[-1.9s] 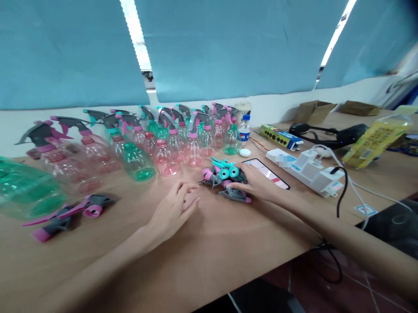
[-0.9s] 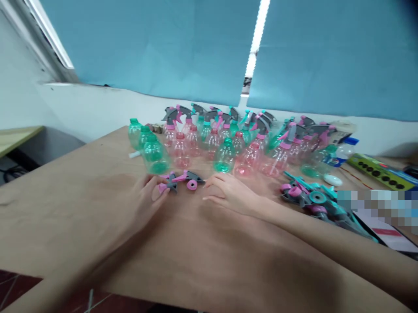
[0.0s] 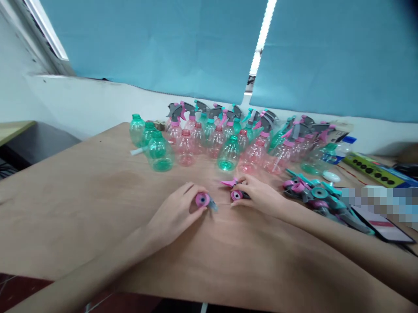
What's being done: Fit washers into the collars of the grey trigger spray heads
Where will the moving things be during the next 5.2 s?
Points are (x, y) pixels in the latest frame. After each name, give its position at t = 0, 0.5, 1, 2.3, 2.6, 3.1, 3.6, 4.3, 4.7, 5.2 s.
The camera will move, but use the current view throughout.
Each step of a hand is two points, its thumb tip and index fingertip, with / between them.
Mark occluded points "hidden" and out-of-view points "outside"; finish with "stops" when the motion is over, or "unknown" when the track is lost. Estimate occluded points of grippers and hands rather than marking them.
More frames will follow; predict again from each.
grey spray head with pink collar: (206, 201) (259, 200) (261, 198) (276, 207) (275, 208) (273, 208) (274, 209) (275, 209) (276, 209) (277, 205)
grey spray head with pink collar: (237, 191) (278, 203) (278, 195) (284, 183) stops
left hand: (204, 204)/(208, 197) (259, 204)/(263, 204) (259, 205)/(266, 201) (260, 209)/(275, 208) (257, 211)/(275, 211) (262, 211)/(272, 211) (264, 211)/(274, 212) (263, 213)/(270, 215) (266, 212)/(271, 213) (267, 208)/(266, 209)
right hand: (232, 203)/(229, 192) (272, 216)/(273, 204) (271, 205)/(270, 191) (272, 217)/(268, 205) (270, 219)/(267, 205) (270, 217)/(267, 202) (273, 219)/(268, 205) (272, 218)/(267, 204) (273, 218)/(269, 203) (276, 214)/(271, 201)

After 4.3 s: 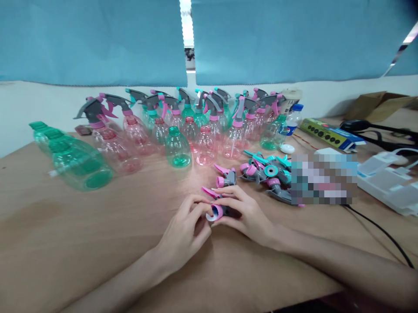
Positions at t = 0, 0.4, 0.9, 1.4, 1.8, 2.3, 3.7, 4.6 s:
left hand: (207, 219)/(214, 220) (208, 218)/(213, 218) (207, 215)/(208, 215) (204, 210)/(210, 210) (203, 211)/(215, 208) (205, 214)/(212, 205) (217, 237)/(224, 220) (214, 232)/(221, 224)

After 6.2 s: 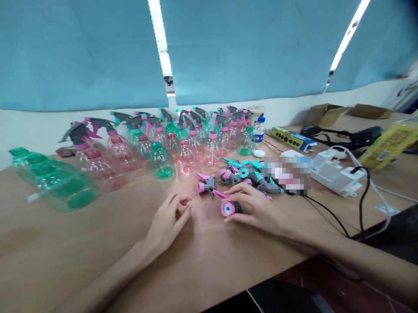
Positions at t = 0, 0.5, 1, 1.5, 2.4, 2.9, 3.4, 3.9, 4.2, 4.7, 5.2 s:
grey spray head with pink collar: (231, 207) (232, 204) (225, 200) (228, 199) (228, 199) (228, 194) stops
grey spray head with pink collar: (208, 184) (210, 184) (202, 176) (215, 187) (211, 215) (213, 202) (201, 213) (197, 221) (195, 218) (191, 221) (193, 216)
white ring washer: hidden hidden hidden (209, 186) (208, 212) (212, 201) (202, 221) (198, 228) (197, 223) (194, 226) (195, 222)
left hand: (190, 207)/(191, 203) (205, 190)/(205, 184) (199, 179)/(199, 171) (210, 191)/(212, 180) (204, 213)/(218, 213) (192, 196)/(196, 188) (197, 193)/(198, 193) (195, 201)/(200, 196) (183, 209)/(189, 207) (185, 223)/(191, 221) (189, 235)/(194, 221)
right hand: (229, 219)/(223, 205) (229, 216)/(226, 204) (226, 207)/(218, 197) (232, 201)/(228, 193) (216, 222)/(212, 218) (215, 208)/(214, 202) (208, 226)/(200, 214) (196, 240)/(197, 226) (194, 237)/(193, 220) (188, 240)/(193, 225) (193, 229)/(193, 219)

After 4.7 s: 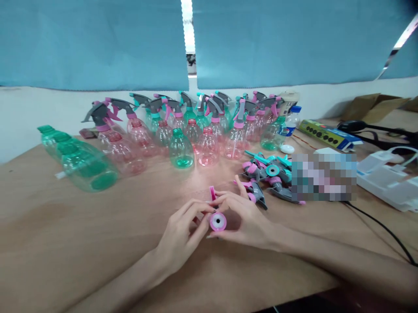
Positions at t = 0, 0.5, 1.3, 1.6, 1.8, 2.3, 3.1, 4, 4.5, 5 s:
left hand: (210, 217)/(216, 216) (213, 230)/(219, 216) (217, 228)/(224, 217) (215, 225)/(220, 219) (215, 228)/(222, 217) (216, 231)/(221, 222) (216, 229)/(223, 221) (212, 226)/(218, 230) (210, 226)/(215, 229) (208, 226)/(213, 232)
right hand: (212, 235)/(217, 220) (217, 224)/(217, 214) (216, 225)/(215, 213) (216, 227)/(214, 214) (216, 227)/(216, 216) (216, 227)/(215, 217) (217, 229)/(216, 219) (214, 231)/(218, 225) (214, 231)/(216, 225) (213, 236)/(210, 221)

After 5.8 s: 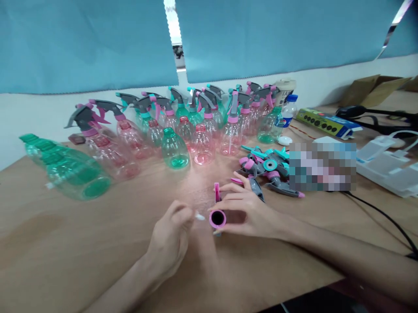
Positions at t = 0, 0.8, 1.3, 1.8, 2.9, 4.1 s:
white ring washer: (200, 217) (206, 215) (218, 219) (216, 212) hidden (215, 220)
left hand: (190, 215)/(200, 217) (208, 216)/(209, 210) (210, 222)/(221, 214) (218, 233)/(224, 211) (224, 247)/(225, 227) (207, 234)/(212, 221)
right hand: (217, 232)/(212, 217) (213, 229)/(209, 214) (214, 231)/(210, 214) (216, 223)/(211, 208) (217, 225)/(212, 212) (213, 232)/(210, 216)

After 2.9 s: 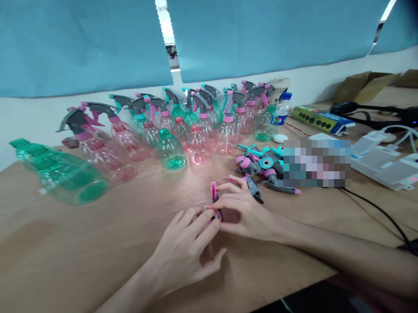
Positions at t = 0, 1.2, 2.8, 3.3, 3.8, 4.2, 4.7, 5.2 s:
grey spray head with pink collar: (216, 209) (212, 215) (222, 181) (217, 167) (221, 166) (225, 166) stops
white ring washer: hidden (211, 221) (220, 181) (213, 164) hidden hidden hidden hidden
left hand: (221, 247)/(222, 227) (204, 235)/(209, 221) unknown
right hand: (214, 225)/(209, 213) (210, 233)/(207, 217) (218, 192)/(218, 181) (211, 170)/(213, 164) (216, 170)/(219, 162) (246, 176)/(240, 166) (267, 200)/(260, 186) (265, 168)/(259, 156)

